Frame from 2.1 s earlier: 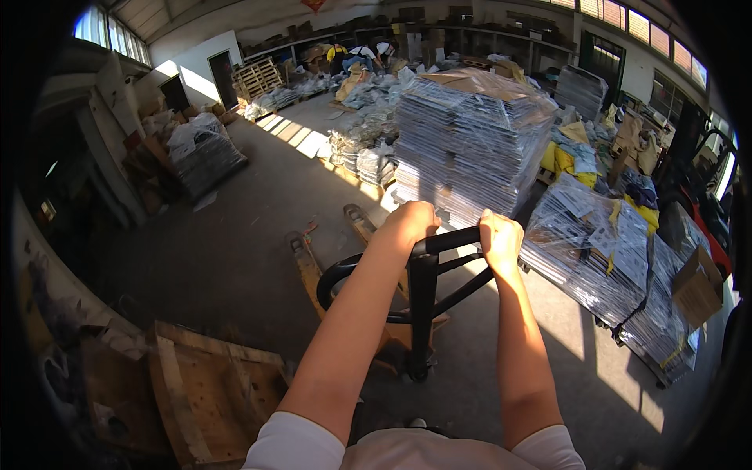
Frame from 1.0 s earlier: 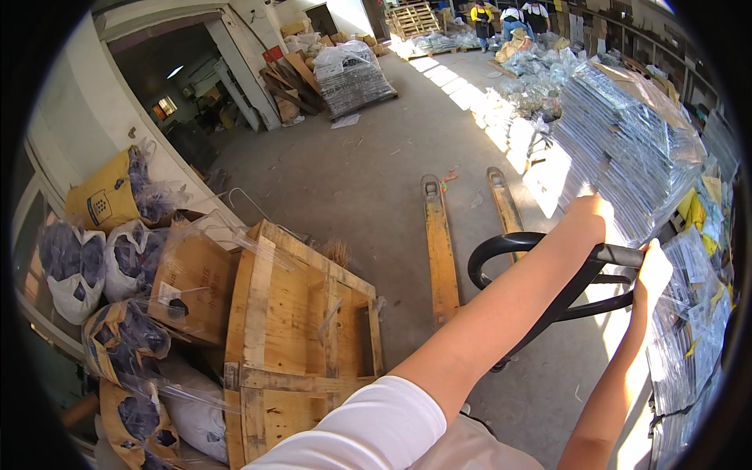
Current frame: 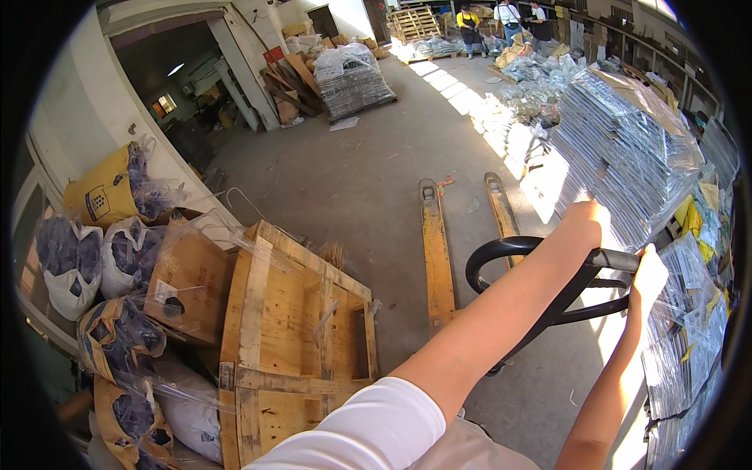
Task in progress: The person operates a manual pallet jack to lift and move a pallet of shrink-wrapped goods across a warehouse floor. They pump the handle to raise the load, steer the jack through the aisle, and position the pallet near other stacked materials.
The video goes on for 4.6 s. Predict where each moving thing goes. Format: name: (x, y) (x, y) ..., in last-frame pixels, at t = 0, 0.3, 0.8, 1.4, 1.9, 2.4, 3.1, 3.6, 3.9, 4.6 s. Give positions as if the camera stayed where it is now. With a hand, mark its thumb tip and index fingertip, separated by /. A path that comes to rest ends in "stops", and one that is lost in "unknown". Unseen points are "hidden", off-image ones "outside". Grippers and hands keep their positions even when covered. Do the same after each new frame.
yellow manual pallet jack with black handle: (496, 311) (497, 311) (497, 311) (506, 307) (501, 307) (515, 290) (496, 232) (451, 196) (424, 173) (378, 150)
left hand: (603, 231)/(597, 224) (604, 231)/(597, 226) (604, 232)/(598, 224) (602, 234)/(597, 230) (600, 229)/(593, 227) (524, 298)/(512, 266) (531, 269)/(519, 267) (484, 230)/(480, 220) (442, 209)/(437, 199) (293, 176)/(285, 179)
right hand: (650, 250)/(642, 257) (651, 250)/(642, 258) (651, 251)/(643, 258) (641, 250)/(636, 258) (640, 249)/(634, 258) (644, 218)/(631, 233) (597, 146)/(581, 164) (523, 130)/(520, 138) (476, 108)/(470, 120) (371, 98)/(368, 110)

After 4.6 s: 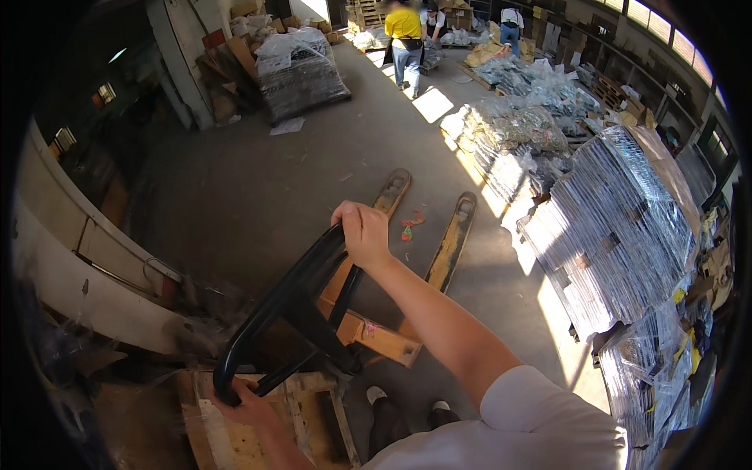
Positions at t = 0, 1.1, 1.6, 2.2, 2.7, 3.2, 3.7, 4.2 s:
yellow manual pallet jack with black handle: (370, 331) (305, 228) (288, 200) (264, 196) (259, 187) (297, 159) (303, 121) (295, 99)
left hand: (225, 375)/(212, 370) (165, 227)/(161, 239) (170, 219)/(175, 222) (192, 189)/(195, 190) (203, 185)/(203, 183) (224, 141)/(225, 144) (250, 116)/(251, 117) (276, 100)/(275, 101)
right hand: (349, 201)/(339, 220) (252, 168)/(259, 177) (250, 189)/(263, 193) (234, 195)/(255, 189) (279, 157)/(293, 155) (289, 126)/(300, 128) (333, 83)/(337, 89) (338, 74)/(344, 85)

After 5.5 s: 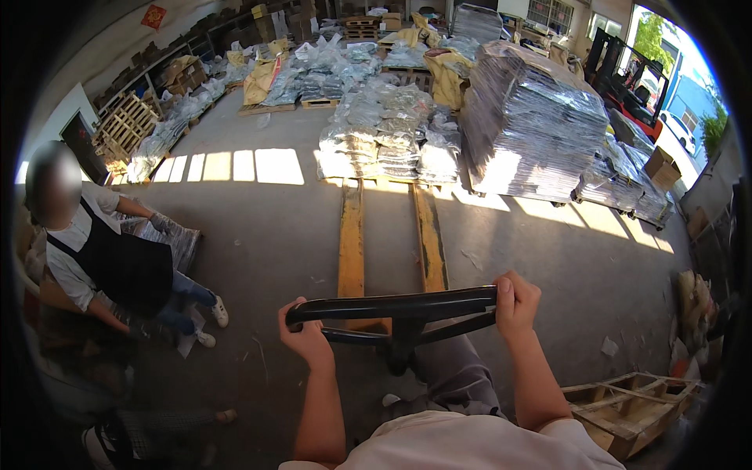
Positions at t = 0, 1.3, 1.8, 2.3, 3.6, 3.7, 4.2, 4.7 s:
yellow manual pallet jack with black handle: (396, 323) (365, 215) (355, 158) (363, 134) (348, 168) (350, 172) (343, 190) (335, 152)
left hand: (303, 300)/(303, 297) (284, 226)/(282, 222) (291, 143)/(291, 144) (331, 101)/(330, 104) (293, 281)/(295, 277) (292, 290)/(294, 286) (308, 293)/(308, 290) (289, 218)/(285, 216)
right hand: (501, 275)/(499, 287) (437, 156)/(432, 169) (398, 119)/(402, 130) (416, 76)/(418, 88) (340, 276)/(346, 288) (339, 286)/(345, 298) (355, 286)/(368, 301) (335, 220)/(343, 233)

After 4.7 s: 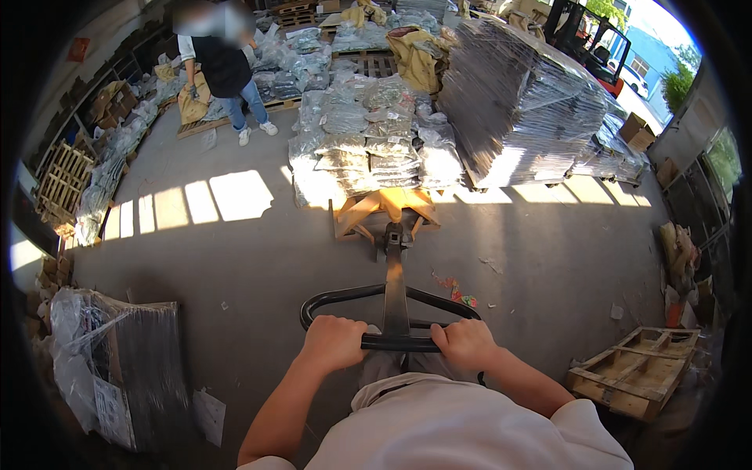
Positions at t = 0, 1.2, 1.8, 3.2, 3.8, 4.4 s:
yellow manual pallet jack with black handle: (394, 229) (394, 183) (387, 196) (414, 207) (416, 226) (400, 235)
left hand: (362, 349)/(353, 345) (395, 276)/(381, 264) (366, 292)/(350, 281) (388, 349)/(381, 344) (402, 344)/(393, 340) (405, 349)/(394, 343)
right hand: (435, 339)/(442, 346) (474, 243)/(477, 260) (453, 269)/(459, 290) (465, 319)/(475, 333) (470, 311)/(479, 324) (471, 317)/(476, 328)

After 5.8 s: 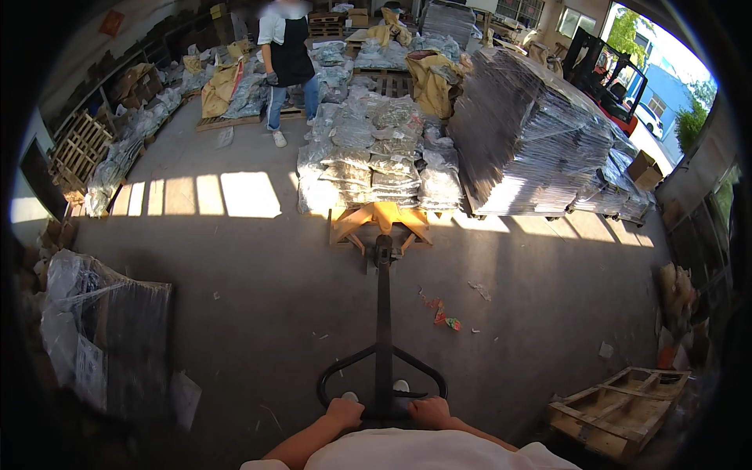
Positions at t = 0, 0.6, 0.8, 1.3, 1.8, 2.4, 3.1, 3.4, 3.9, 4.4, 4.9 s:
yellow manual pallet jack with black handle: (383, 241) (385, 247) (384, 249) (386, 248) (386, 249) (379, 250) (345, 253) (371, 249) (343, 259) (355, 256) (369, 255)
left hand: (359, 416)/(356, 410) (357, 423)/(355, 413) (366, 365)/(356, 354) (372, 417)/(354, 409) (362, 398)/(353, 402) (373, 327)/(358, 334) (394, 328)/(377, 329) (370, 416)/(362, 422) (380, 358)/(365, 360) (376, 394)/(367, 395) (345, 408)/(339, 410)
right hand: (415, 401)/(421, 408) (411, 406)/(417, 412) (427, 341)/(435, 352) (405, 401)/(414, 408) (414, 397)/(420, 405) (420, 339)/(430, 349) (425, 369)/(438, 359) (391, 445)/(395, 436) (422, 407)/(427, 395) (411, 428)/(417, 418) (381, 445)/(382, 435)

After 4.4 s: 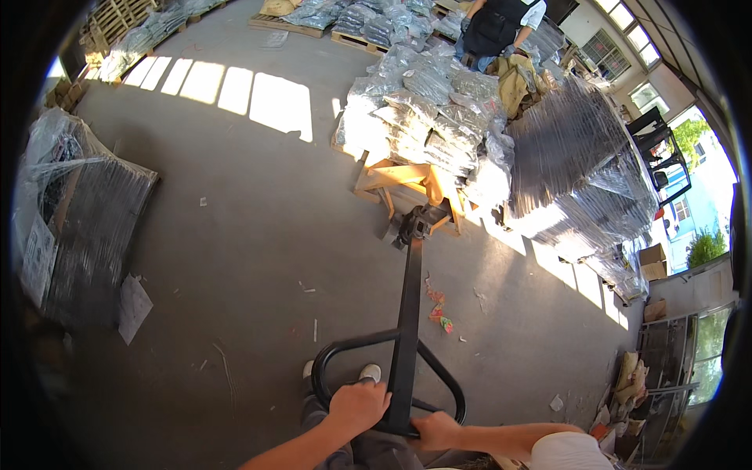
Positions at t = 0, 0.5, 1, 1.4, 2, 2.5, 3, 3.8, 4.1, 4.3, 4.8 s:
yellow manual pallet jack with black handle: (417, 215) (415, 215) (406, 221) (409, 212) (409, 212) (410, 211) (412, 211) (407, 209) (400, 208) (389, 210) (412, 213)
left hand: (391, 397)/(377, 395) (327, 389)/(319, 390) (441, 344)/(430, 341) (317, 385)/(308, 386) (357, 385)/(343, 386) (382, 384)/(370, 386) (318, 387)/(309, 386) (326, 390)/(316, 391) (385, 370)/(370, 374) (416, 338)/(400, 344) (347, 393)/(333, 396)
right hand: (409, 441)/(417, 429) (353, 440)/(357, 428) (452, 417)/(462, 405) (336, 429)/(342, 420) (381, 439)/(393, 429) (407, 438)/(415, 426) (337, 430)/(345, 422) (344, 430)/(351, 421) (405, 429)/(419, 418) (426, 420)/(440, 407) (364, 437)/(371, 426)

